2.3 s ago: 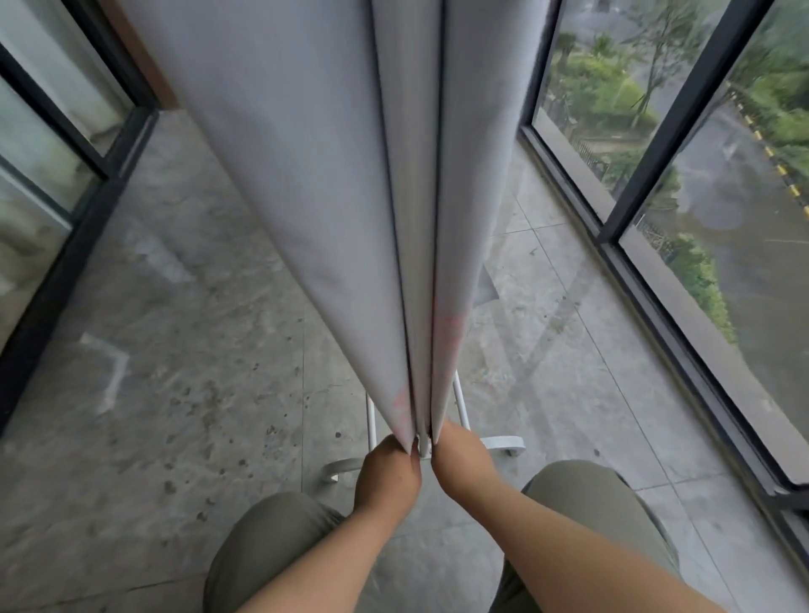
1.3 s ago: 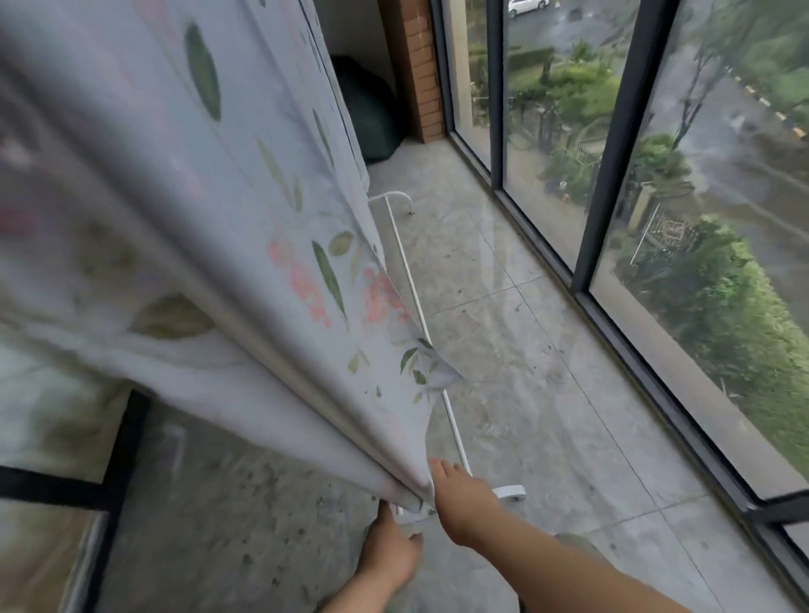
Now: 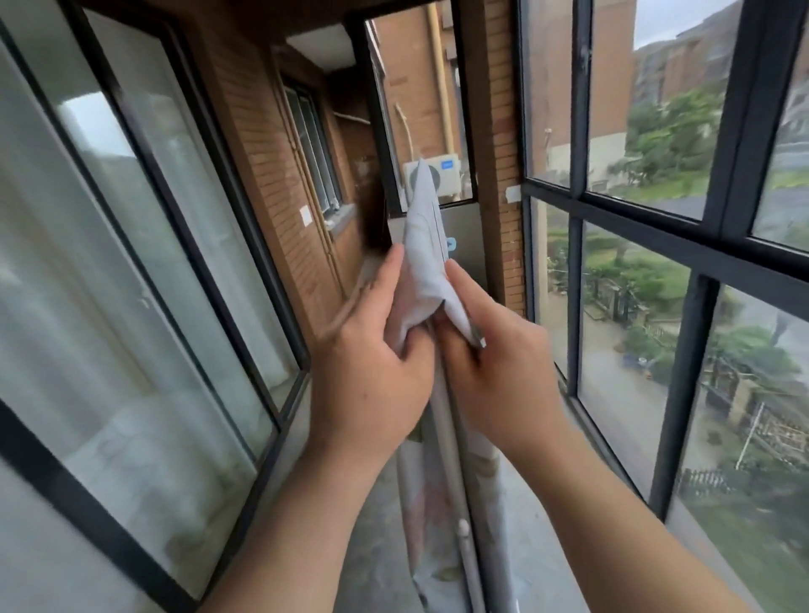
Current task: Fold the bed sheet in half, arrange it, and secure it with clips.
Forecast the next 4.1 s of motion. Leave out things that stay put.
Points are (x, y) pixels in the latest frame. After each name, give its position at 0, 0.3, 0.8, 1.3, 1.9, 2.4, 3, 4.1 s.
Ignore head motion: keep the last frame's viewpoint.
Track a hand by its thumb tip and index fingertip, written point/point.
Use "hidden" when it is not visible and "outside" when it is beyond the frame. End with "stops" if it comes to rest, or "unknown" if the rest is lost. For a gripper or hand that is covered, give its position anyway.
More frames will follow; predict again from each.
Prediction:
floral bed sheet: (436, 379) (453, 382) (451, 374) (439, 361) (446, 365) (457, 364) (456, 333) (451, 330)
left hand: (420, 319)/(395, 241) (375, 329)/(387, 259) (381, 320)/(375, 252) (401, 286)/(436, 309) (390, 232)/(411, 219) (401, 213)/(412, 213) (405, 193)/(424, 197) (414, 180)/(413, 211)
right hand: (441, 312)/(448, 260) (479, 311)/(455, 267) (472, 318)/(447, 289) (420, 302)/(393, 290) (442, 205)/(414, 214) (412, 209)/(404, 239) (395, 218)/(402, 229) (387, 192)/(422, 229)

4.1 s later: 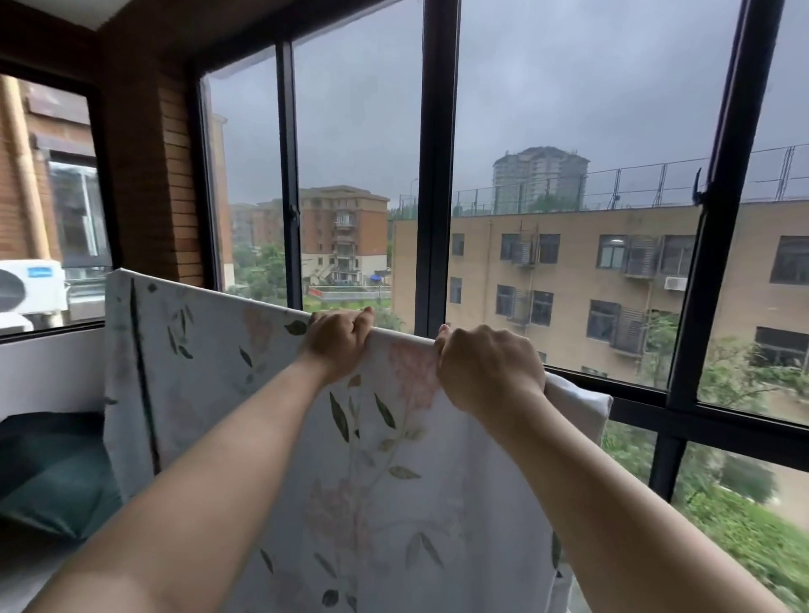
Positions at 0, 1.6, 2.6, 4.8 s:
floral bed sheet: (348, 468) (234, 409) (249, 562) hidden
left hand: (367, 306)/(361, 338) (146, 343)/(157, 328) outside unknown
right hand: (445, 321)/(456, 354) (178, 303)/(193, 282) outside unknown

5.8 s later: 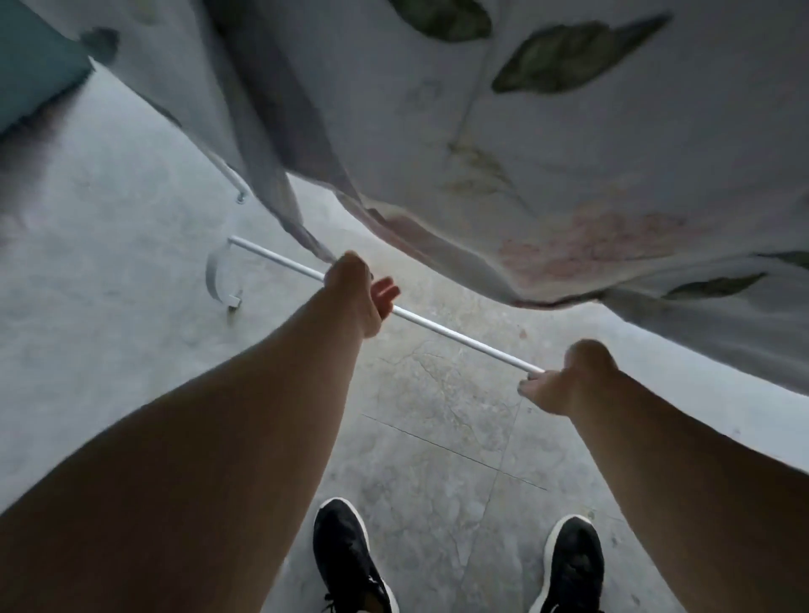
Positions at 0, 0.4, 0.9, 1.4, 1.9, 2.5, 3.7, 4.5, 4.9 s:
left hand: (353, 254)/(377, 268) outside unknown

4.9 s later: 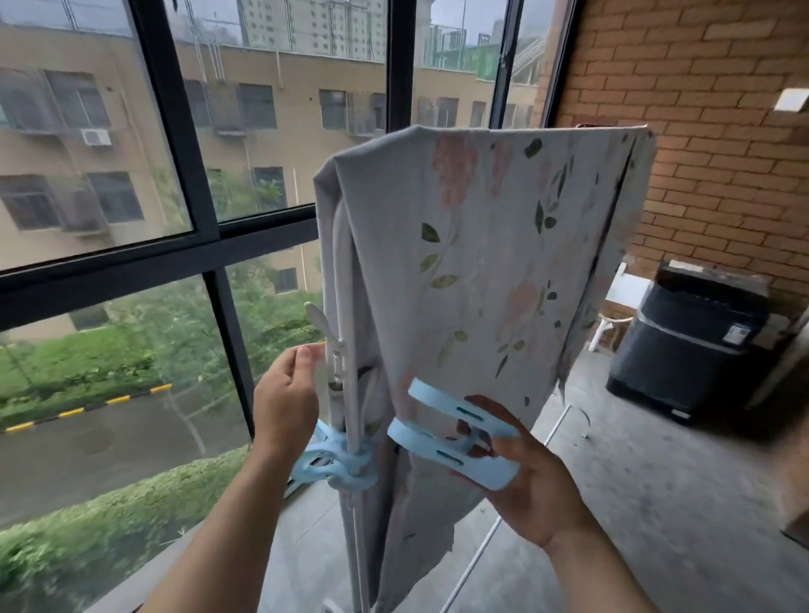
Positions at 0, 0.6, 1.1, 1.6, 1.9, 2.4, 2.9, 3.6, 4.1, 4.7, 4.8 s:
floral bed sheet: (480, 291) (475, 311) (463, 294) (470, 287) (471, 284) (472, 272) (464, 290) (464, 311) (461, 304) (436, 278) (436, 278)
large light blue clip: (453, 436) (515, 228) (521, 114) (503, 74) (492, 83) (468, 97) (464, 105) stops
large light blue clip: (329, 463) (329, 463) (329, 463) (329, 463) (329, 463) (329, 463) (329, 463) (330, 449) (270, 427) (546, 397) (612, 395)
left hand: (303, 350)/(326, 353) (421, 105)/(411, 82) (427, 149)/(403, 157) (426, 151)/(404, 151) (421, 153)/(401, 156) (422, 155)/(398, 163) (369, 89)/(395, 160) (290, 395)/(307, 425) (200, 349)/(218, 389) (539, 367)/(548, 343) (602, 363)/(609, 328)
right hand: (492, 446)/(463, 406) (545, 226)/(566, 220) (522, 108)/(602, 70) outside/(537, 14) outside/(513, 11) (427, 34)/(446, 34) (504, 28)/(510, 24) (392, 396)/(400, 433) (391, 405)/(395, 450) (562, 376)/(499, 368) (613, 381)/(547, 381)

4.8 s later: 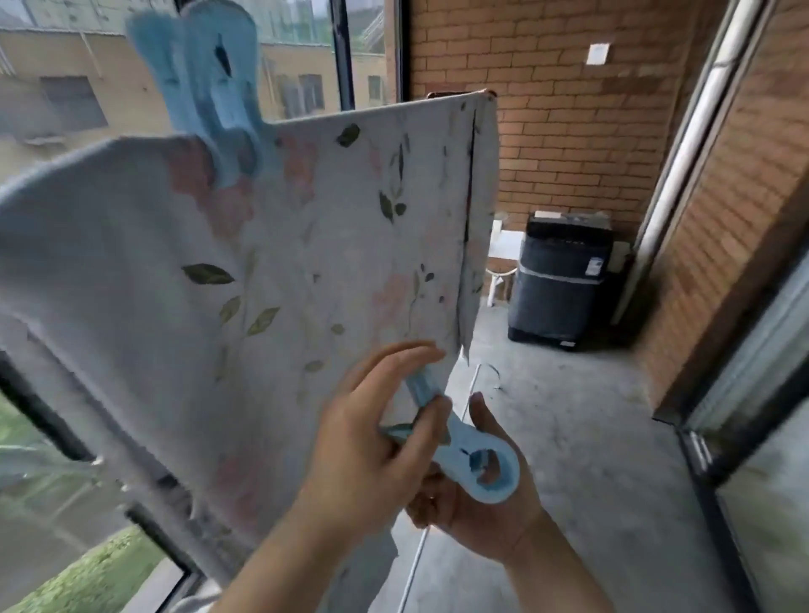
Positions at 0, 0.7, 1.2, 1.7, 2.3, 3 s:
floral bed sheet: (291, 278) (291, 278) (291, 278) (291, 278) (488, 153) (487, 149)
large light blue clip: (453, 442) (597, 288) (572, 226) (553, 151) (571, 60) (528, 71)
left hand: (441, 398)/(441, 353) (617, 284)/(592, 245) (598, 223)/(582, 198) (524, 100)/(524, 95) (480, 85)/(467, 95) (480, 85)/(468, 97)
right hand: (472, 393)/(406, 411) (642, 261)/(621, 262) (591, 192)/(571, 206) (569, 134)/(560, 143) (525, 51)/(524, 65) (474, 53)/(478, 70)

